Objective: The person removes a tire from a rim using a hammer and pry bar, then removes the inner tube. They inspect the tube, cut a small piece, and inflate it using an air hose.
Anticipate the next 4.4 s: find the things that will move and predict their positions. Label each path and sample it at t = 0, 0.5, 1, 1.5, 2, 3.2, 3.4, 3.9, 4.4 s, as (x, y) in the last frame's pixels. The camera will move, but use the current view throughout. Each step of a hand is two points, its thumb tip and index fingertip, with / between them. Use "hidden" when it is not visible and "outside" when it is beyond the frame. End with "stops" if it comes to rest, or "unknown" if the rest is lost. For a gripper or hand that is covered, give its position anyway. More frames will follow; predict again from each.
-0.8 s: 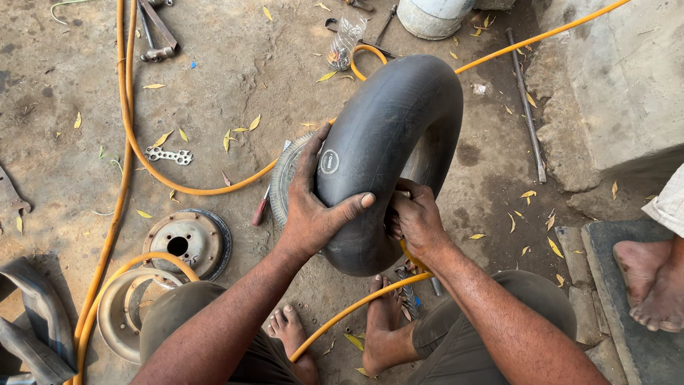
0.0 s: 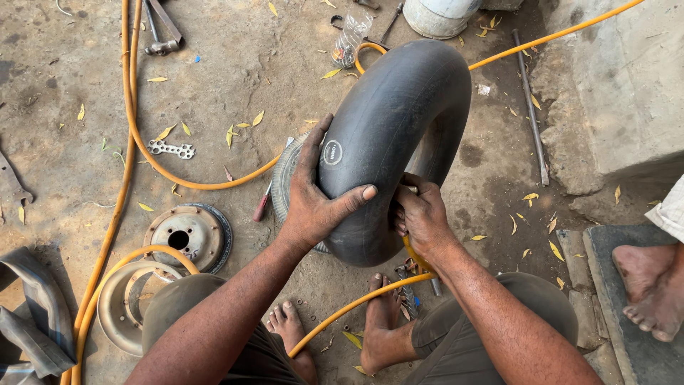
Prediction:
black rubber inner tube: (393, 152) (395, 157) (396, 159) (396, 159) (397, 158) (312, 185) (309, 187) (308, 193) (312, 194)
orange air hose: (369, 296) (369, 297) (370, 296) (371, 296) (372, 294) (386, 245) (389, 245) (384, 239) (388, 228)
left hand: (375, 196)/(326, 121) (374, 199)/(328, 123) (374, 196)/(330, 123) (374, 196)/(329, 122) (351, 176)/(327, 121) (346, 248)/(346, 203) (351, 251)/(341, 208) (384, 228)/(344, 203) (385, 237)/(347, 205)
right hand: (396, 186)/(383, 188) (394, 187)/(383, 189) (394, 187)/(382, 190) (394, 187)/(382, 187) (397, 179)/(387, 181) (450, 148)/(453, 140) (453, 149)/(455, 146) (437, 160)/(437, 156) (442, 168)/(462, 142)

